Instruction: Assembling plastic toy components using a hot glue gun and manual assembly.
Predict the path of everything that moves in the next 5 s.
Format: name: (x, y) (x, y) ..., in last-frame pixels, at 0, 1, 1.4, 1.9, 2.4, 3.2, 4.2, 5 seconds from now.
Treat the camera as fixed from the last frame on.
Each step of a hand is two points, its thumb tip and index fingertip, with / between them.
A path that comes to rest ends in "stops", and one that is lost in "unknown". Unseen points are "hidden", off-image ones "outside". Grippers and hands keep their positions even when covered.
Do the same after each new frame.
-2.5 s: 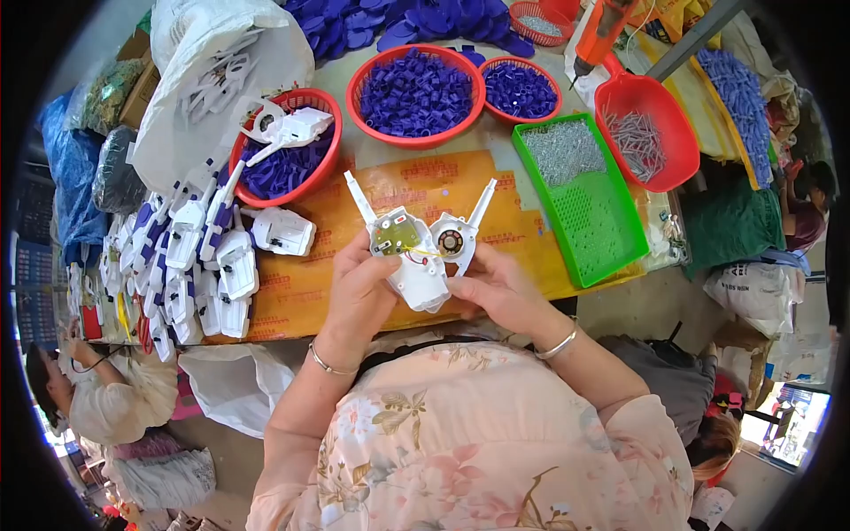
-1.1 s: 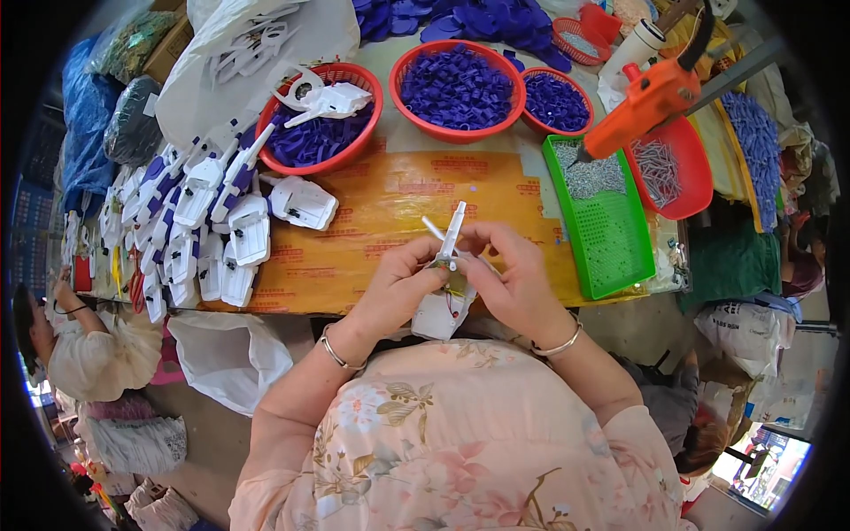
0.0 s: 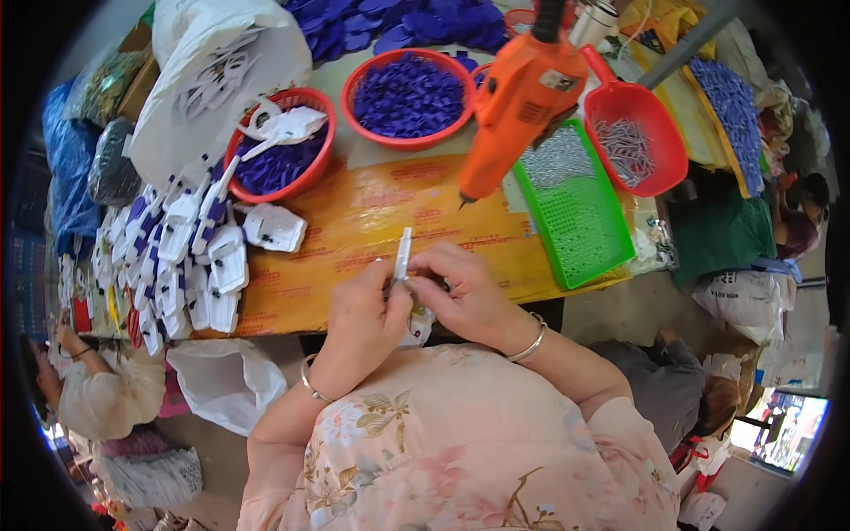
white toy shell half with circuit board: (413, 308) (405, 309) (403, 310) (387, 300) (379, 302) stops
left hand: (400, 285)/(400, 282) (392, 274)/(400, 269) (389, 273)/(397, 269) (376, 260)/(378, 262) stops
right hand: (417, 284)/(409, 270) (415, 274)/(407, 263) (413, 271)/(405, 263) (528, 244)/(526, 240) (618, 134)/(613, 127) (590, 133)/(588, 127) (596, 153)/(588, 142) (645, 117)/(648, 114)

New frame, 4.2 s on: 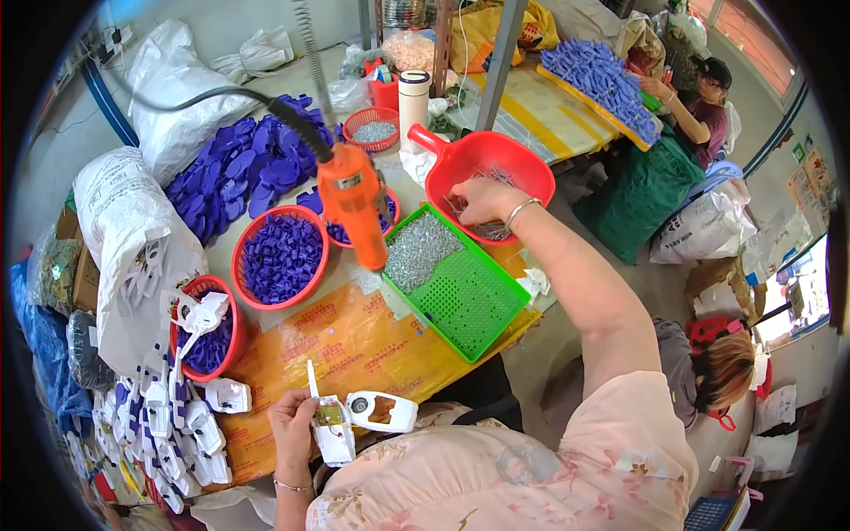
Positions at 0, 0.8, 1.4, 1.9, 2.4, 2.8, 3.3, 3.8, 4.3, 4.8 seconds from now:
bunch of thin metal springs: hidden (506, 145) (391, 320) (360, 371) stops
right hand: (465, 216)/(457, 208) (495, 155)/(497, 150) (421, 302)/(420, 296) (398, 338)/(393, 331) (414, 344)/(417, 340) (410, 361)/(416, 356) (409, 351)/(409, 348) (401, 329)/(404, 325) (395, 320)/(397, 317) (360, 349)/(362, 349)

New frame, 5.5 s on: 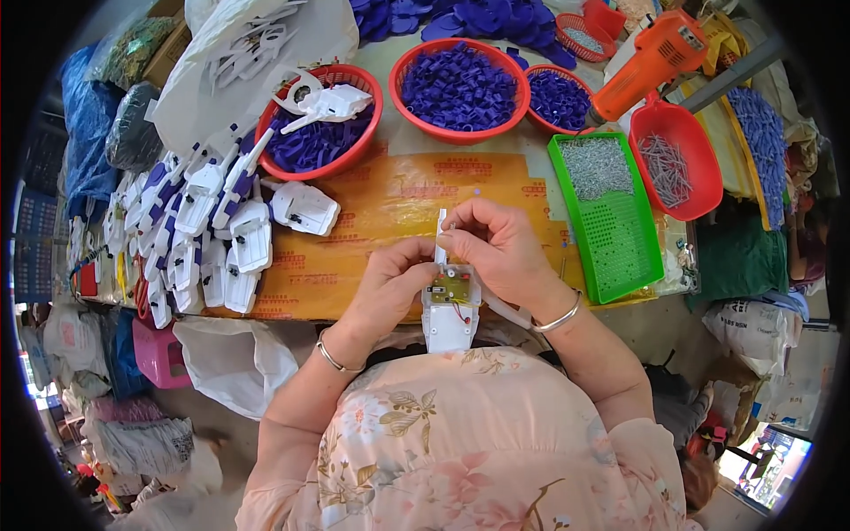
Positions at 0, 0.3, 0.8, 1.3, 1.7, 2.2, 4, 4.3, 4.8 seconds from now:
white toy shell half with circuit board: (450, 303) (451, 307) (450, 311) (449, 312) (447, 315) (448, 315) (444, 318) (443, 316) (431, 300)
white toy shell half with speaker: (502, 305) (502, 311) (500, 313) (499, 315) hidden hidden (495, 296) (496, 296) (486, 295)
orange electric screwdriver: (648, 66) (648, 66) (648, 66) (648, 66) (648, 66) (648, 66) (669, 89) (626, 69) (711, 177)
single thin metal spring: (444, 244) (443, 250) (445, 257) (443, 258) (440, 264) (439, 264) (432, 269) (428, 259) hidden
left hand: (436, 268)/(450, 256) (438, 269)/(451, 258) (434, 258)/(449, 263) (440, 263)/(451, 259) (434, 261)/(449, 258) (431, 262)/(443, 261) (424, 268)/(433, 272) (424, 266)/(433, 271) (412, 250)/(420, 255)
right hand: (443, 243)/(446, 237) (441, 244)/(444, 241) (443, 246)/(446, 246) (440, 246)/(443, 246) (435, 251)/(437, 250) (433, 250)/(437, 248) (661, 120)/(697, 90) (589, 80)/(613, 56) (708, 205)/(681, 130)

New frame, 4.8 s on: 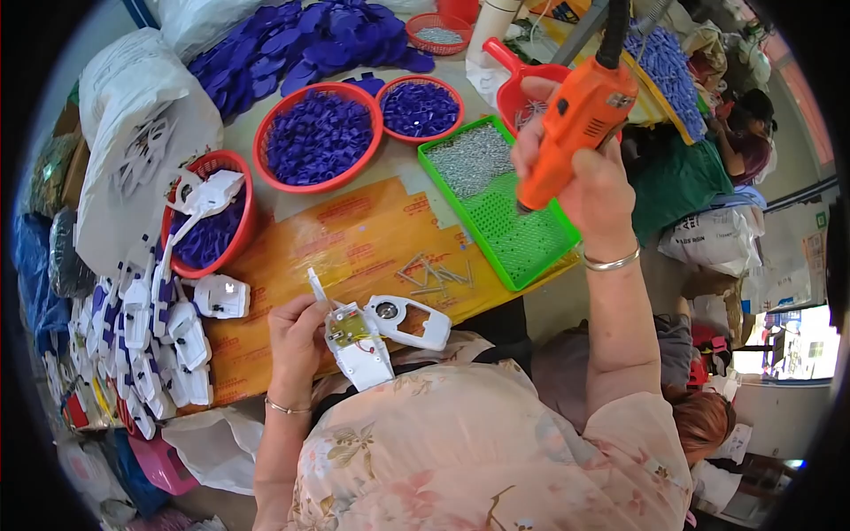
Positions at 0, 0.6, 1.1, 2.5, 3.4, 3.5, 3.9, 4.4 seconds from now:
white toy shell half with circuit board: (356, 342) (351, 345) (355, 345) (368, 340) (371, 341) (373, 340) (374, 342) (367, 341)
orange electric screwdriver: (578, 126) (568, 140) (586, 154) (558, 200) (408, 248) (413, 246) (410, 252) (416, 225)
left hand: (322, 303)/(332, 305) (315, 303)/(325, 304) (319, 305)/(327, 305) (333, 297)/(342, 303) (340, 294)/(348, 307) (340, 294)/(348, 307) (340, 296)/(349, 307) (344, 296)/(353, 299)
right hand: (572, 160)/(529, 92) (520, 186)/(533, 166) (544, 152)/(553, 154) (459, 254)/(463, 211) (310, 356)/(323, 284) (310, 354)/(323, 280) (313, 339)/(317, 292) (320, 341)/(328, 271)

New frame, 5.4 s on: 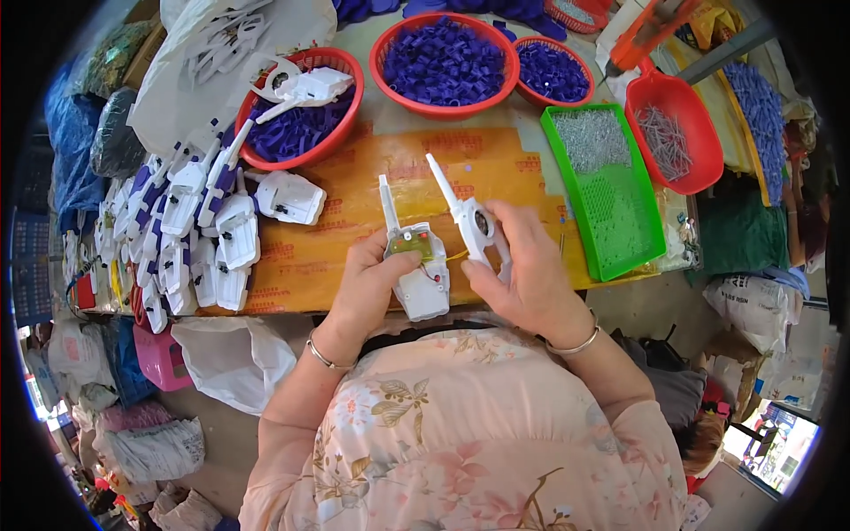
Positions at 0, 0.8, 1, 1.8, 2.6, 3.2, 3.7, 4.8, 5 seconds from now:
white toy shell half with circuit board: (417, 268) (411, 268) (415, 268) (413, 271) (415, 279) (400, 264) (398, 260) (388, 236) (388, 242)
white toy shell half with speaker: (479, 232) (469, 266) (473, 266) (471, 264) (473, 270) (458, 266) (460, 233) (421, 238) (414, 236)
small purple knob: hidden hidden hidden (437, 214) (416, 241) (402, 215) (388, 209) (389, 196) (386, 197)
left hand: (416, 254)/(427, 239) (416, 248)/(427, 234) (419, 249)/(428, 236) (416, 256)/(428, 236) (423, 266)/(434, 241) (401, 246)/(410, 223) (396, 243)/(403, 221) (419, 231)/(413, 211) (416, 234)/(411, 213)
right hand: (479, 268)/(494, 206) (431, 75)/(423, 62) (434, 72)/(425, 68) (441, 211)/(431, 204) (427, 229)/(418, 228) (453, 254)/(460, 203) (456, 267)/(470, 208) (428, 273)/(435, 210) (423, 272)/(432, 206)

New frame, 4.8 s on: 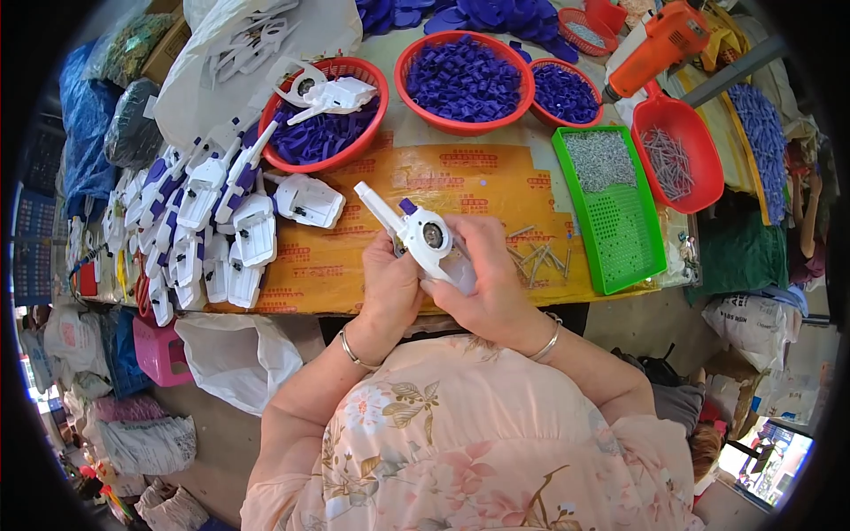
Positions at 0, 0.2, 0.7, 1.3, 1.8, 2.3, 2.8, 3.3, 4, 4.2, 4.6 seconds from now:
white toy shell half with circuit board: (404, 244) (404, 249) (413, 256) (426, 244) (458, 233) (459, 229) (461, 225) (457, 226) (451, 223) (447, 224) (443, 223)
white toy shell half with speaker: (437, 247) (429, 245) (441, 254) (452, 245) (481, 228) (484, 226) (485, 225) (480, 225) (479, 222) (473, 220) (470, 222)
small purple knob: (406, 206) (404, 206) (418, 216) (433, 207) (470, 192) (472, 189) (474, 186) (468, 185) (464, 182) (459, 180) (457, 180)
white toy shell half with circuit board: (341, 97) (341, 97) (341, 97) (341, 97) (341, 97) (320, 52) (302, 65) stops
flat purple button piece: hidden hidden hidden hidden hidden hidden hidden hidden (400, 225) (413, 243) (432, 233)
left hand: (433, 241)/(428, 221) (430, 244)/(427, 223) (426, 253)/(428, 218) (443, 257)/(445, 213) (325, 170)/(317, 155) (284, 73)/(287, 71) (260, 121)/(258, 111) (298, 149)/(298, 146) (392, 214)/(399, 197) (414, 240)/(419, 218) (435, 237)/(432, 220)
right hand: (441, 282)/(452, 220) (437, 280)/(449, 217) (436, 288)/(458, 218) (447, 281)/(466, 210) (465, 265)/(491, 202) (464, 263)/(493, 203) (470, 260)/(494, 198) (463, 261)/(492, 200) (461, 260)/(490, 197) (459, 256)/(491, 193) (456, 257)/(495, 191)

